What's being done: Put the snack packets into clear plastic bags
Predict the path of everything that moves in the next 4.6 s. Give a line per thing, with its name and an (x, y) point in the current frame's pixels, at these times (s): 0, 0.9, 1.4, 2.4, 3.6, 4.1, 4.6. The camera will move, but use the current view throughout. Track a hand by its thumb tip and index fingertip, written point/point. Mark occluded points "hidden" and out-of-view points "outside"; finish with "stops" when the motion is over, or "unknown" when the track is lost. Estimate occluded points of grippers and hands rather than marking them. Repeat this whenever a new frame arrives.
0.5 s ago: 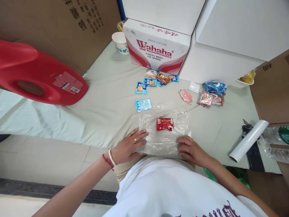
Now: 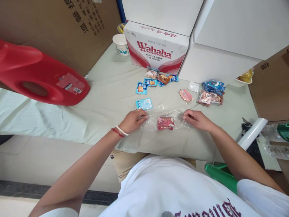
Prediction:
red snack packet: (166, 124) (165, 122) (164, 122) (170, 121) (181, 122) (220, 92) (216, 96)
clear plastic bag: (165, 119) (164, 119) (164, 122) (176, 121) (182, 122) (222, 92) (216, 96)
left hand: (147, 117)/(146, 120) (158, 123)/(161, 120) (138, 118)/(137, 116) (168, 122)/(171, 118) (178, 131)/(181, 120) (151, 133)/(150, 129) (139, 137)/(141, 135)
right hand: (184, 118)/(186, 121) (163, 106)/(161, 107) (165, 129)/(157, 129) (181, 115)/(177, 115) (178, 125)/(174, 119) (219, 95)/(220, 95) (221, 94)/(228, 90)

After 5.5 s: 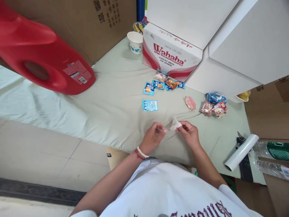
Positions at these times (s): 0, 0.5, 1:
folded clear plastic bag: (174, 125) (174, 133) (169, 132)
right hand: (178, 126)/(176, 124) (181, 131)/(181, 131) (176, 133)/(174, 131)

